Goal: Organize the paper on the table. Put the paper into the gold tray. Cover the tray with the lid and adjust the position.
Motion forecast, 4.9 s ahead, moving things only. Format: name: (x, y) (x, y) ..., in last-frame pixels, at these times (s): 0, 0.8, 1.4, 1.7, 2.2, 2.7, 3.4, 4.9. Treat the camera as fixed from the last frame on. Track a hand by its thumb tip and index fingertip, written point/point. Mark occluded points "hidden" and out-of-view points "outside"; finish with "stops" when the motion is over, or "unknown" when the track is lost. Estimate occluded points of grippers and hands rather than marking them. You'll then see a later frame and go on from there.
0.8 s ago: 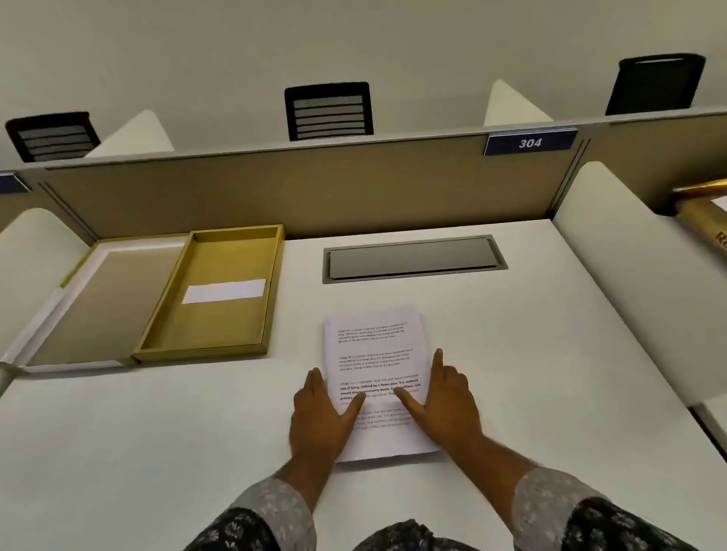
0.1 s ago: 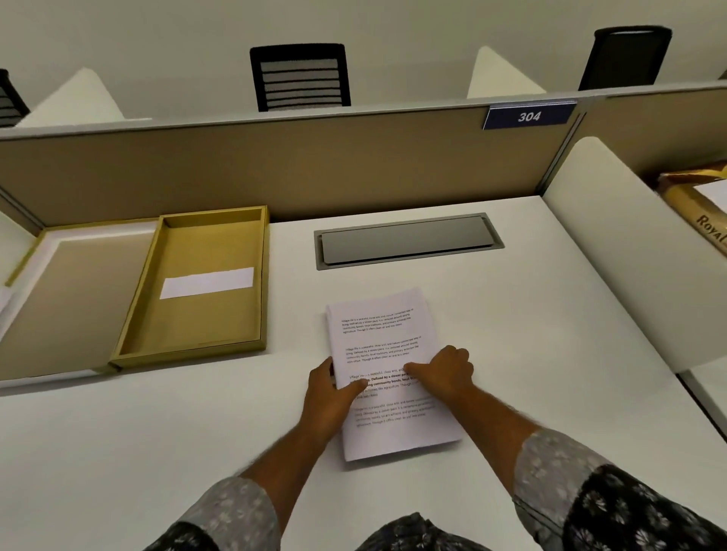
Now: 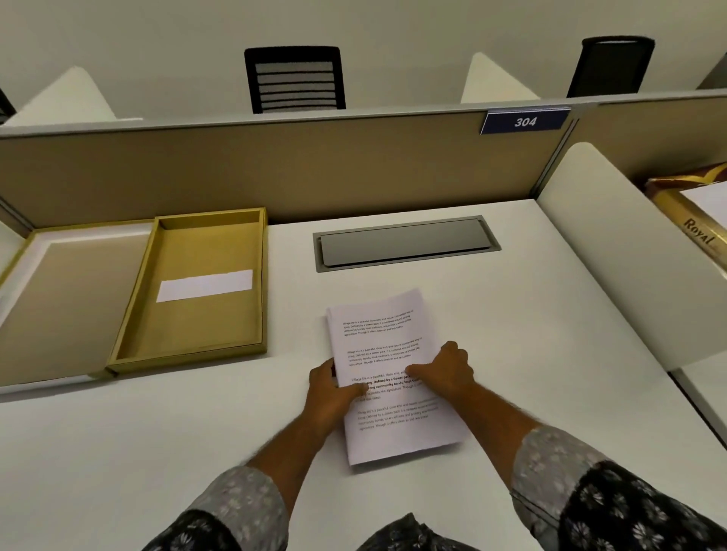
stack of printed paper: (393, 375) (391, 376) (409, 356) (412, 379) (392, 358) (264, 290) (185, 284) (112, 282)
gold box lid with white label: (66, 304) (66, 304) (66, 304) (66, 304) (66, 304) (66, 304) (66, 304) (82, 259)
left hand: (364, 392)/(356, 367) (361, 398)/(356, 366) (363, 374)/(336, 343) (363, 389)/(341, 363) (360, 399)/(356, 384) (233, 356)/(224, 319) (169, 329)/(169, 302) (82, 363)/(41, 338)
right hand: (404, 370)/(441, 354) (409, 371)/(432, 354) (456, 369)/(465, 344) (444, 385)/(454, 354) (437, 403)/(430, 388) (309, 363)/(303, 322) (238, 318)/(251, 301) (108, 302)/(110, 308)

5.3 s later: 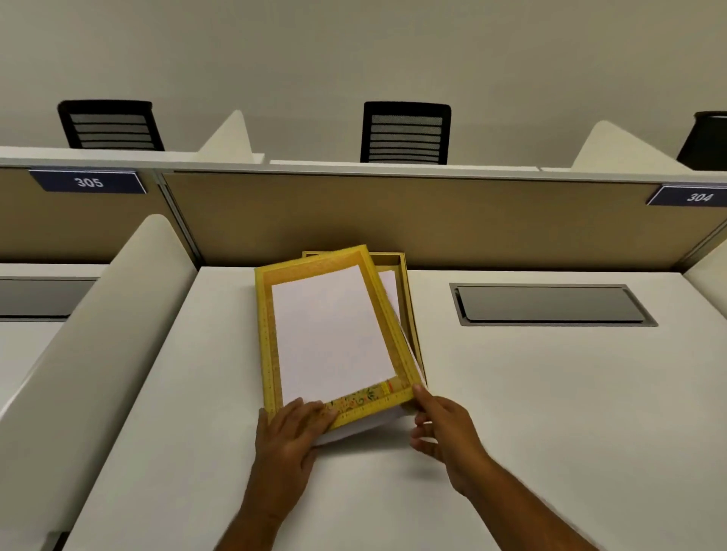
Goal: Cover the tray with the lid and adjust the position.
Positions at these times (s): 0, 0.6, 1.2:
gold box lid with white label: (334, 336) (356, 332) (356, 327)
left hand: (321, 447)/(329, 406) (296, 381)/(286, 362) (323, 315)/(297, 296)
right hand: (418, 391)/(407, 410) (421, 409)/(425, 397) (396, 322)/(407, 299)

